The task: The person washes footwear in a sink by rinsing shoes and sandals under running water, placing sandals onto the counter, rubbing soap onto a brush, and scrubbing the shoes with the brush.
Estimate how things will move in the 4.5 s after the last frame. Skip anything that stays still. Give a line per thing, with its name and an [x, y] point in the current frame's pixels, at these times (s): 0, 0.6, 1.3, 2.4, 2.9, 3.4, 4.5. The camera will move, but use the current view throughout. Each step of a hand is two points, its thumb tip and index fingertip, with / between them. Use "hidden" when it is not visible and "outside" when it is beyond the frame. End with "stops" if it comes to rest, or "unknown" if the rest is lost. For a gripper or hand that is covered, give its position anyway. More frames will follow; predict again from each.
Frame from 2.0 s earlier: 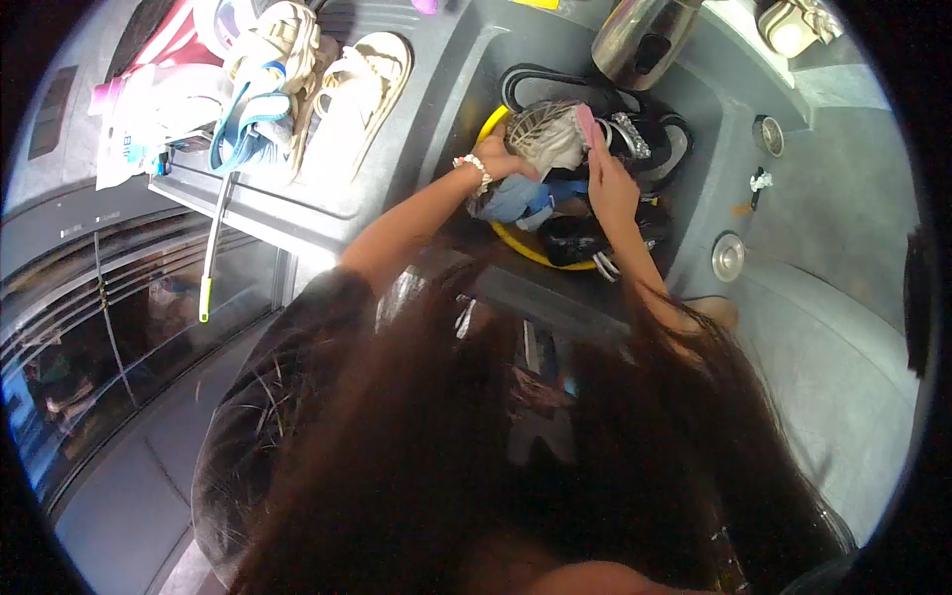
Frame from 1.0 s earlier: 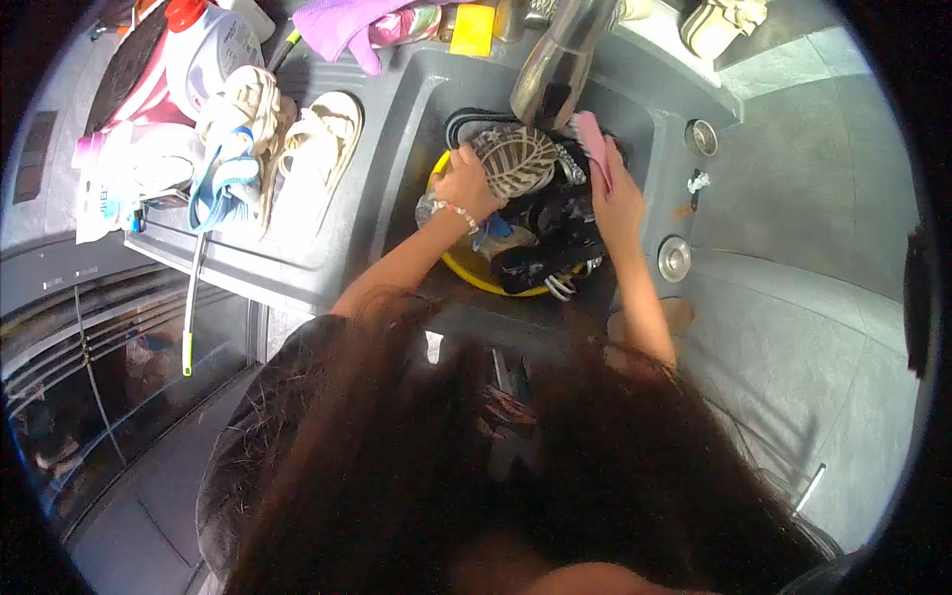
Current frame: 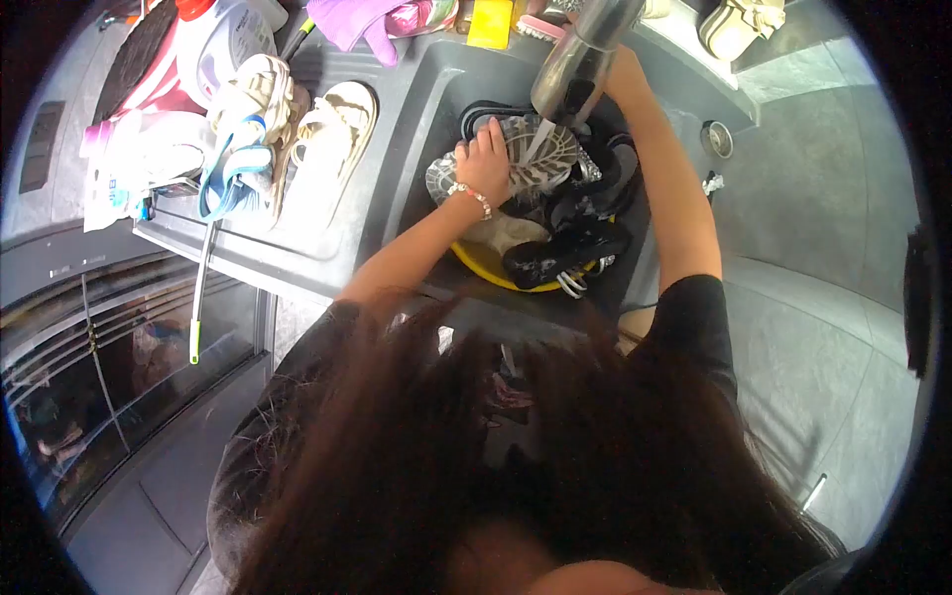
pink scrub brush: [541, 28] [559, 163] [568, 164] [518, 160] [517, 181] [494, 151] [506, 163]
left hand: [510, 171]/[495, 119] [537, 182]/[515, 126] [479, 204]/[480, 149] [480, 164]/[488, 169] [478, 163]/[480, 160] [482, 159]/[482, 154] [488, 163]/[485, 152]
right hand: [579, 51]/[572, 23] [571, 189]/[579, 158] [575, 181]/[564, 202] [545, 194]/[531, 163] [547, 213]/[525, 182] [526, 189]/[509, 161] [532, 204]/[521, 171]

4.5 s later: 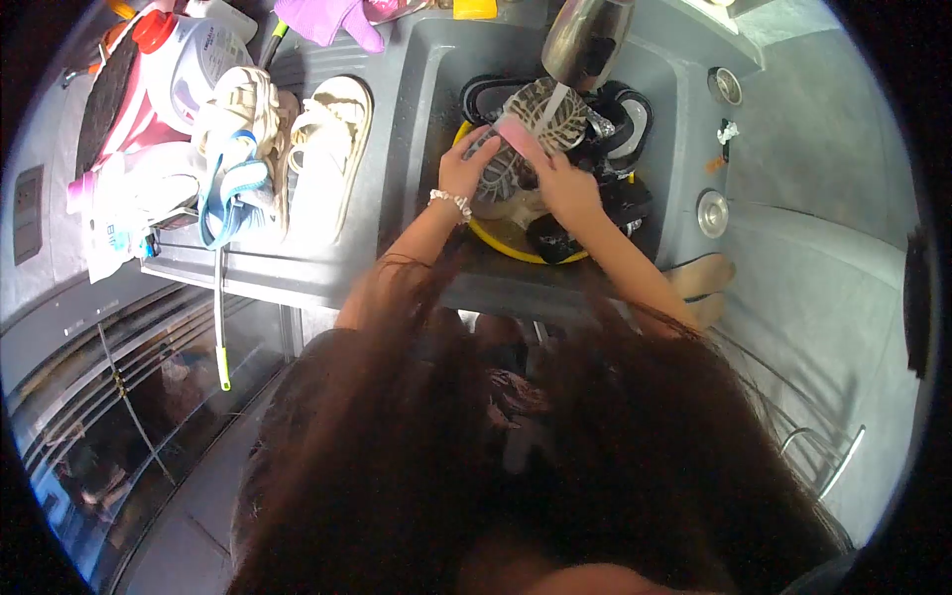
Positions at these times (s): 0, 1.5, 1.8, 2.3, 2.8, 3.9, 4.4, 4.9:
blue and beige sandal: [524, 137] [511, 133] [512, 134] [525, 137] [526, 134] [542, 117] [572, 110] [566, 101]
pink scrub brush: [516, 135] [539, 166] [541, 153] [522, 128] [519, 148] [587, 102] [606, 83] [562, 101]
left hand: [498, 139]/[492, 127] [461, 122]/[491, 141] [466, 125]/[496, 141] [467, 123]/[506, 131] [456, 121]/[498, 125] [560, 89]/[533, 69] [586, 90]/[564, 71] [517, 73]/[520, 69]
right hand: [549, 175]/[533, 142] [561, 193]/[549, 164] [559, 189]/[546, 156] [554, 163]/[540, 128] [548, 189]/[533, 158] [587, 130]/[589, 89] [613, 124]/[618, 82] [570, 137]/[574, 100]

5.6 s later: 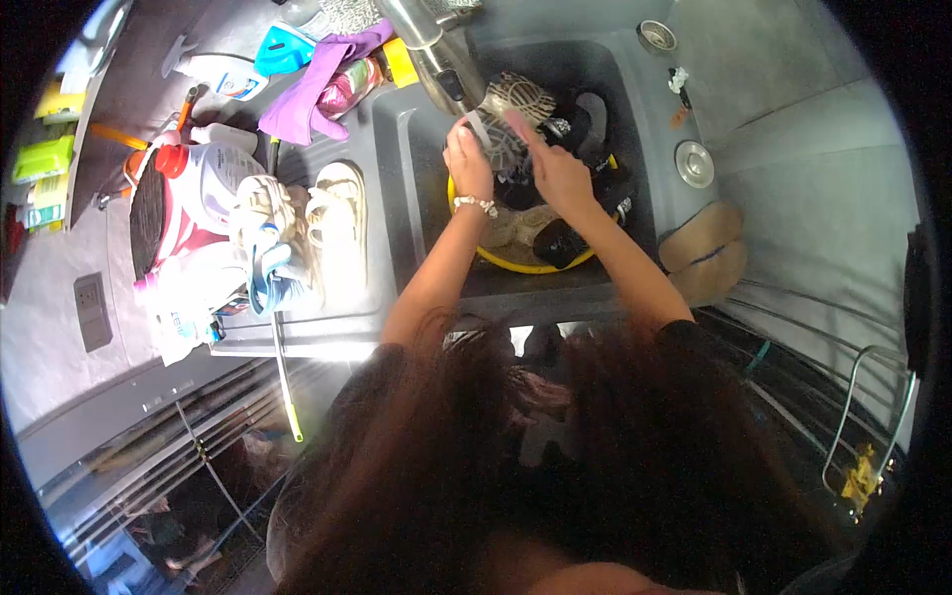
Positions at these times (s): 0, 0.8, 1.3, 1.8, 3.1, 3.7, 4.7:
blue and beige sandal: [504, 125] [493, 139] [483, 164] [479, 182] [473, 196] [477, 196] [465, 193]
pink scrub brush: [519, 125] [506, 132] [517, 102] [492, 141] [484, 153] [490, 147] [482, 134]
left hand: [464, 130]/[468, 119] [468, 164]/[457, 158] [464, 189]/[452, 183] [468, 212]/[454, 205] [473, 228]/[457, 226] [491, 233]/[464, 226] [473, 221]/[451, 202]
right hand: [539, 159]/[524, 121] [540, 160]/[519, 131] [541, 118]/[518, 88] [531, 154]/[511, 136] [514, 175]/[496, 151] [516, 171]/[500, 141] [512, 156]/[486, 135]

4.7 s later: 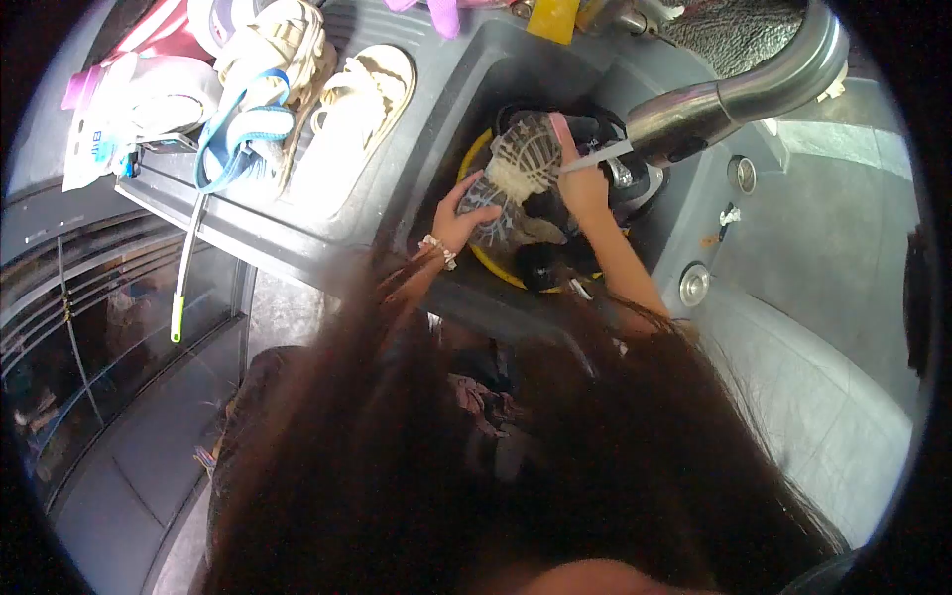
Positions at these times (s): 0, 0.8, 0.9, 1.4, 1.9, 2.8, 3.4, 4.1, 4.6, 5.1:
pink scrub brush: [561, 131] [552, 185] [541, 151] [527, 157] [576, 184] [638, 131] [538, 164] [511, 197] [498, 177] [524, 203]
left hand: [503, 211]/[487, 172] [498, 210]/[485, 171] [499, 210]/[488, 172] [496, 206]/[484, 169] [499, 213]/[486, 174] [496, 207]/[476, 187] [452, 167]/[485, 182] [474, 175]/[485, 179] [493, 198]/[479, 177] [511, 239]/[482, 176]
right hand: [571, 171]/[564, 135] [573, 209]/[558, 170] [568, 183]/[549, 144] [549, 195]/[538, 157] [610, 217]/[596, 189] [672, 101]/[654, 92] [545, 199]/[544, 162] [522, 228]/[520, 192] [523, 204]/[503, 171] [531, 242]/[528, 204]

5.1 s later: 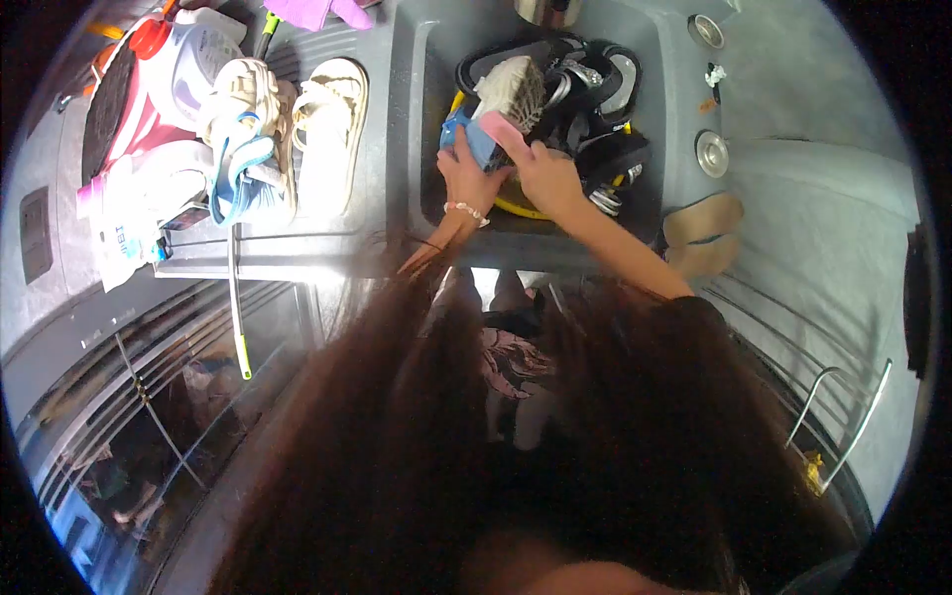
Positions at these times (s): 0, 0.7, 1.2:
pink scrub brush: [501, 132] [509, 111] [526, 91]
left hand: [511, 173]/[457, 127] [471, 124]/[486, 135] [458, 137]/[494, 145]
right hand: [526, 165]/[504, 130] [527, 145]/[516, 118] [554, 117]/[530, 88]

